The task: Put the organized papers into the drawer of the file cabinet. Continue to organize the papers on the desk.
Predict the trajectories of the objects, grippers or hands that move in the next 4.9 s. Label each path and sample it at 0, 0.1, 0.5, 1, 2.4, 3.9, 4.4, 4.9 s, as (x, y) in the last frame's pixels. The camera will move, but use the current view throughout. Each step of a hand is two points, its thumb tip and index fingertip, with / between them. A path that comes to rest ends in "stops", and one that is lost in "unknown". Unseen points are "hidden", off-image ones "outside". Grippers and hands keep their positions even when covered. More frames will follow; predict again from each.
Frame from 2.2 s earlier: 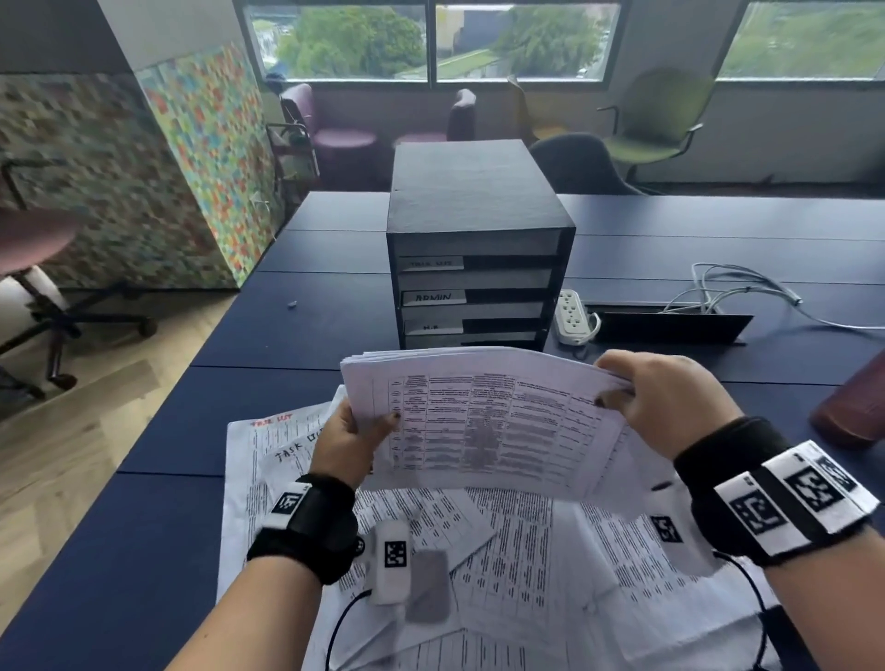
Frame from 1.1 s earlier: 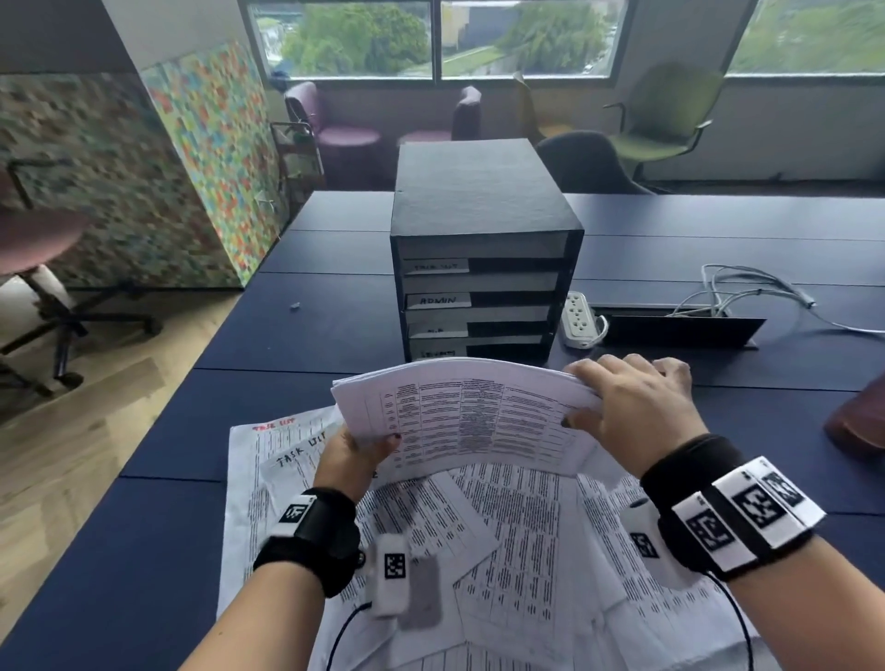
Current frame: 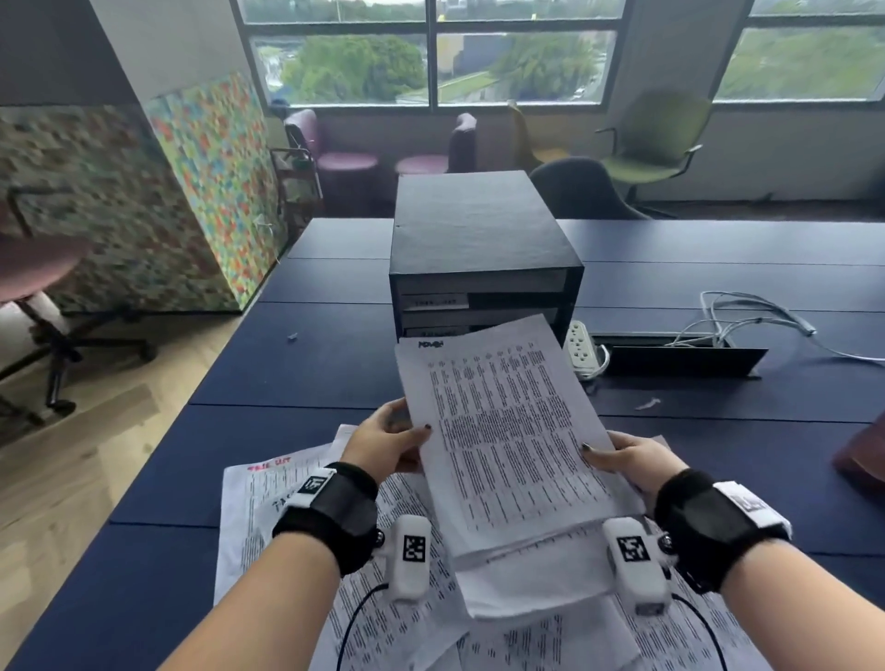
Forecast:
stack of printed papers marked Admin: (509, 450) (507, 438) (488, 369) (484, 324) stops
bunch of Task List papers: (532, 645) (532, 645) (532, 645) (532, 645) (512, 547) (511, 580) (520, 602) (532, 579)
sheet with black Task List heading: (387, 616) (387, 616) (387, 616) (387, 616) (414, 546) (486, 584) (520, 615) (533, 584)
left hand: (430, 431)/(422, 404) (434, 426)/(426, 400) (430, 424)/(436, 421) (433, 355)/(425, 354) (426, 500)/(431, 452) (399, 479)/(402, 480) (438, 497)/(440, 498) (406, 511)/(386, 488)
right hand: (577, 459)/(570, 443) (574, 450)/(568, 437) (545, 376)/(549, 381) (553, 369)/(553, 359) (579, 474)/(581, 462) (603, 519)/(588, 506) (591, 482)/(569, 509) (591, 519)/(587, 505)

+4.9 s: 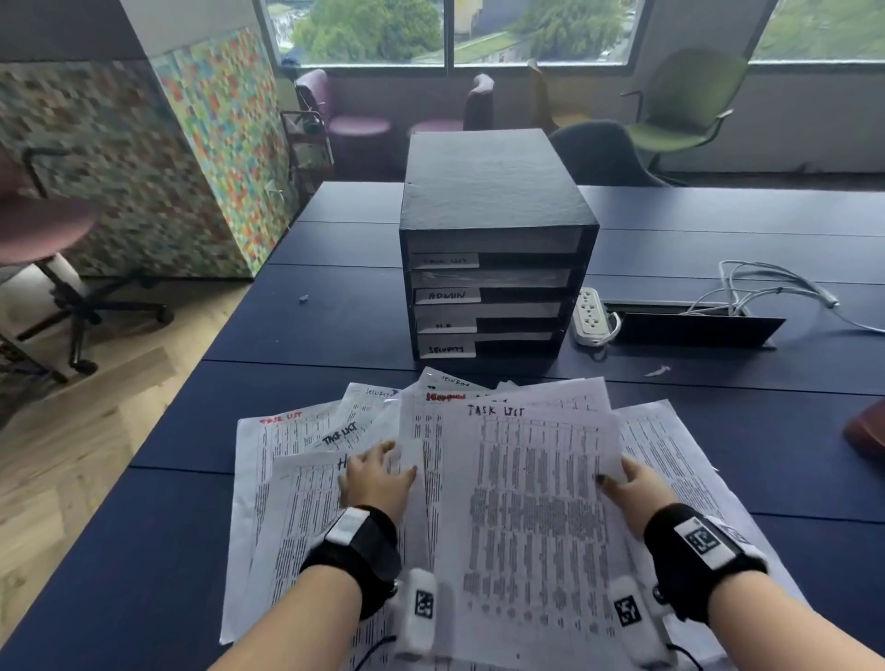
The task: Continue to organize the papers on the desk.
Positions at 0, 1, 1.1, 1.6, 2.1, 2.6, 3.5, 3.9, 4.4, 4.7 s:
bunch of Task List papers: (532, 526) (521, 536) (521, 537) (525, 547) (549, 522) (529, 537) (525, 540) (546, 525) (573, 524) (587, 513)
sheet with black Task List heading: (532, 526) (521, 536) (521, 537) (525, 547) (549, 522) (530, 537) (524, 540) (546, 525) (573, 524) hidden
sheet marked HR: (304, 526) (373, 541) (374, 544) (376, 566) (395, 496) (431, 544) (431, 544) (431, 544) (431, 544) hidden
sheet with bold black Task List heading: (346, 432) (346, 432) (346, 432) (346, 432) (356, 448) (364, 463) (375, 389) (372, 311) (394, 359) (471, 443)
left hand: (412, 463)/(394, 442) (337, 472)/(301, 476) (335, 469)/(299, 478) (326, 492)/(326, 479) (317, 429)/(331, 407) (355, 463)/(350, 446) (321, 351)/(330, 349) (265, 249)/(273, 246) (264, 287)/(266, 286) (363, 332)/(373, 334)
right hand: (593, 477)/(590, 464) (586, 489)/(584, 489) (586, 486)/(584, 488) (587, 504)/(584, 484) (602, 481)/(590, 474) (586, 490)/(581, 494) (583, 506)/(583, 497) (607, 504)/(599, 488) (631, 495)/(628, 486) (585, 465)/(585, 473)

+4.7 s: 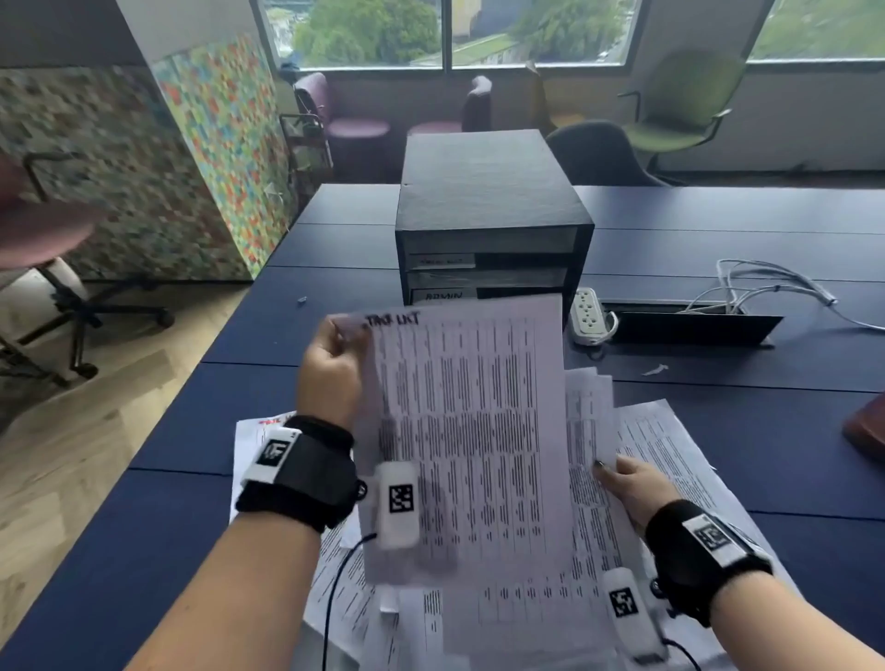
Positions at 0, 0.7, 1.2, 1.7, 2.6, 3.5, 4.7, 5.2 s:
bunch of Task List papers: (584, 512) (502, 543) (500, 546) (499, 547) (516, 543) (543, 555) (535, 530) (539, 521)
sheet with bold black Task List heading: (467, 443) (498, 550) (500, 558) (499, 554) hidden hidden hidden hidden
sheet with red Task List heading: (252, 443) (252, 443) (281, 471) (301, 346) (513, 544) (547, 560) (539, 519) (538, 508)
IT sheet with crossed-out red heading: (472, 404) (472, 404) (472, 404) (472, 404) (472, 404) (472, 404) (472, 404) (445, 449)
left hand: (359, 333)/(368, 334) (335, 461)/(334, 442) (267, 472)/(264, 480) (246, 332)/(258, 330) (438, 481)/(428, 461) (411, 467)/(410, 454) (402, 438)/(414, 432) (429, 442)/(428, 430)
right hand: (582, 464)/(582, 472) (558, 501)/(559, 482) (562, 503)/(566, 493) (567, 502)/(569, 492) (581, 467)/(580, 484) (609, 532)/(610, 515) (593, 495)/(591, 489) (597, 496)/(594, 487)

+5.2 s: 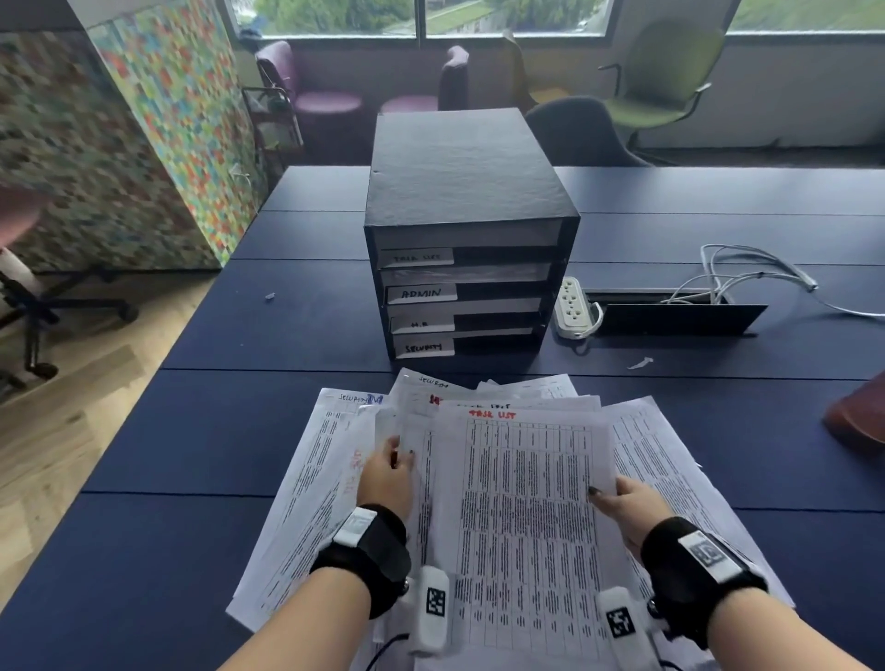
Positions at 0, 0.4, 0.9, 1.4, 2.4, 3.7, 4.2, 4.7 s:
bunch of Task List papers: (526, 526) (552, 542) (557, 548) (554, 547) (607, 534) (472, 537) (469, 547) (425, 528)
sheet marked HR: hidden hidden hidden hidden hidden (692, 541) (662, 598) (709, 562)
sheet with red Task List heading: (526, 528) (555, 545) (558, 548) (556, 547) (607, 534) (472, 537) (469, 547) (425, 528)
IT sheet with crossed-out red heading: (426, 463) hidden hidden hidden hidden (597, 491) (575, 482) (612, 475)
sheet with small Task List heading: hidden (424, 446) (432, 466) (434, 472) (427, 506) hidden hidden hidden
left hand: (409, 452)/(409, 438) (427, 495)/(448, 473) (420, 471)/(411, 452) (435, 475)/(428, 460) (356, 480)/(361, 442) (388, 489)/(402, 460) (386, 489)/(397, 457) (344, 468)/(355, 438)
right hand: (584, 498)/(580, 489) (613, 513)/(609, 503) (616, 516)/(614, 504) (617, 516)/(616, 506) (667, 479)/(670, 480) (546, 560)/(552, 467) (595, 492)/(584, 444) (672, 443)/(639, 437)

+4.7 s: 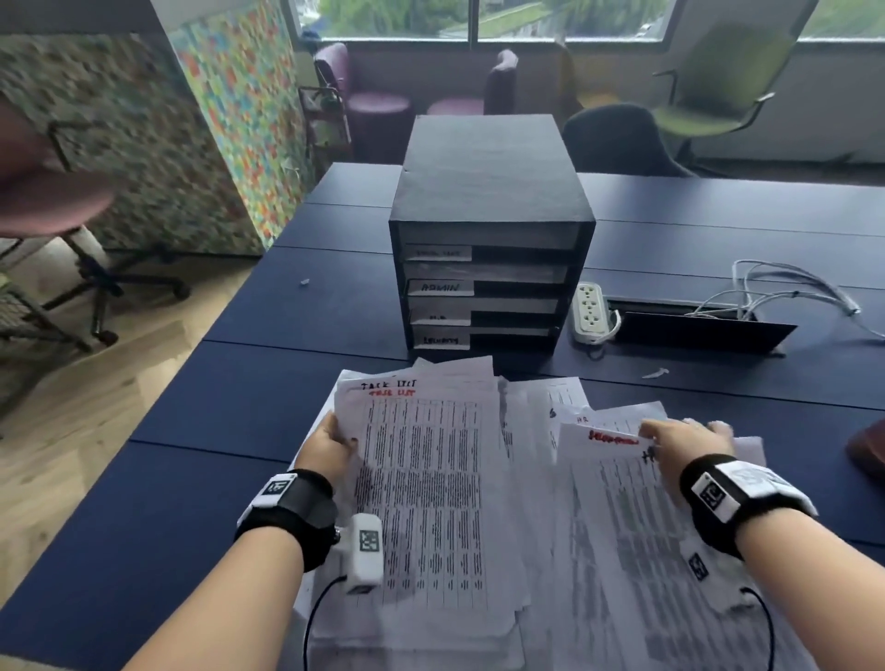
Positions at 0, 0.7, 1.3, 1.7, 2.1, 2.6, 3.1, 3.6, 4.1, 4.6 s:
bunch of Task List papers: (422, 505) (480, 515) (533, 524) (528, 528) (528, 528) (527, 523) (551, 541) stops
sheet marked HR: (691, 567) (709, 512) stops
sheet with red Task List heading: (422, 505) (480, 515) (533, 524) (528, 528) (528, 528) (527, 523) (551, 541) stops
IT sheet with crossed-out red heading: (608, 477) (608, 448) hidden hidden hidden hidden hidden hidden hidden hidden
left hand: (354, 442)/(365, 416) (414, 441)/(422, 435) (403, 444)/(387, 436) (403, 438)/(378, 418) (384, 433)/(385, 435) (405, 457)/(423, 439) (376, 457)/(374, 449) (396, 468)/(384, 438) (423, 449)/(437, 436) (401, 439)/(405, 432)
right hand: (673, 452)/(640, 443) (533, 474)/(540, 452) (597, 495)/(601, 482) (592, 513)/(593, 485) (595, 513)/(596, 498) (594, 509)/(588, 497) (619, 503)/(619, 506) (605, 525)/(613, 517) (600, 519)/(612, 515) (603, 518)/(611, 511)

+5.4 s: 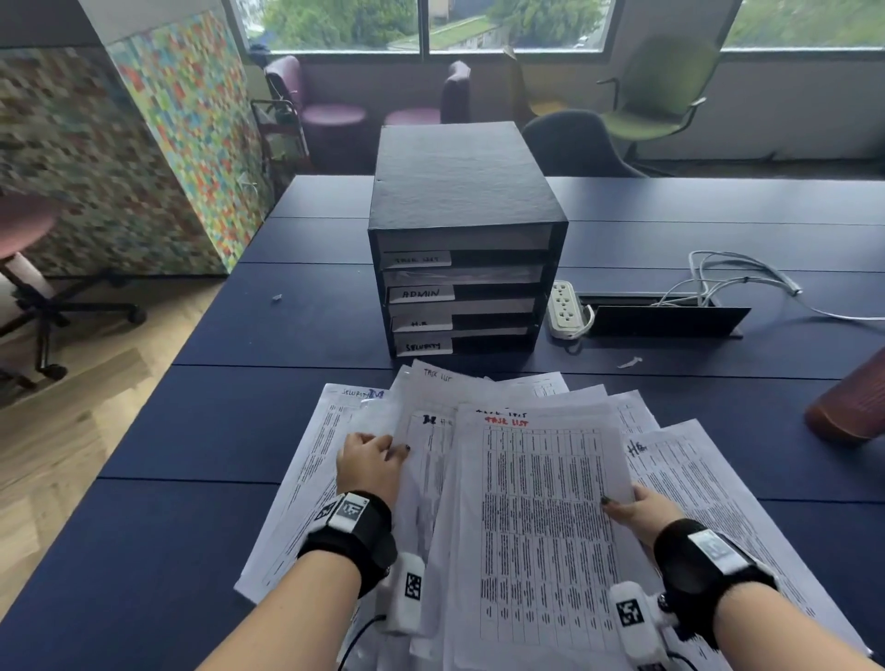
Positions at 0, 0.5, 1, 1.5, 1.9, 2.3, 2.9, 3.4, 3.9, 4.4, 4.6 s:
bunch of Task List papers: (542, 533) (544, 524) (559, 518) (565, 495) (532, 489) (528, 496) (525, 443) (555, 507) (565, 509) stops
sheet with red Task List heading: (542, 533) (544, 524) (559, 518) (569, 495) (535, 489) (528, 496) (525, 443) (555, 507) (565, 509) stops
sheet with thin Task List heading: (436, 394) (432, 359) (357, 267) (413, 406) (439, 400) hidden hidden hidden hidden hidden hidden
IT sheet with black scribble: (429, 484) (429, 484) (429, 484) (429, 484) (429, 484) (429, 484) (400, 437) (437, 472) (479, 460) (450, 475) (450, 475)
sheet with faint printed table: hidden hidden hidden hidden hidden hidden hidden hidden hidden (486, 374) (434, 367)
left hand: (401, 442)/(394, 444) (365, 380)/(381, 379) (252, 255)/(268, 246) (332, 359)/(345, 359) (425, 438)/(427, 424) (406, 450)/(420, 445) (407, 471)/(393, 467) (399, 486)/(409, 457) (452, 468)/(471, 476) (420, 467)/(426, 469) (359, 448)/(374, 442)
right hand: (597, 503)/(603, 494) (603, 502)/(608, 491) (618, 495)/(621, 482) (604, 475)/(608, 458) (596, 469)/(587, 463) (580, 449)/(584, 452) (593, 402)/(587, 400) (615, 501)/(619, 487) (620, 506)/(625, 499) stops

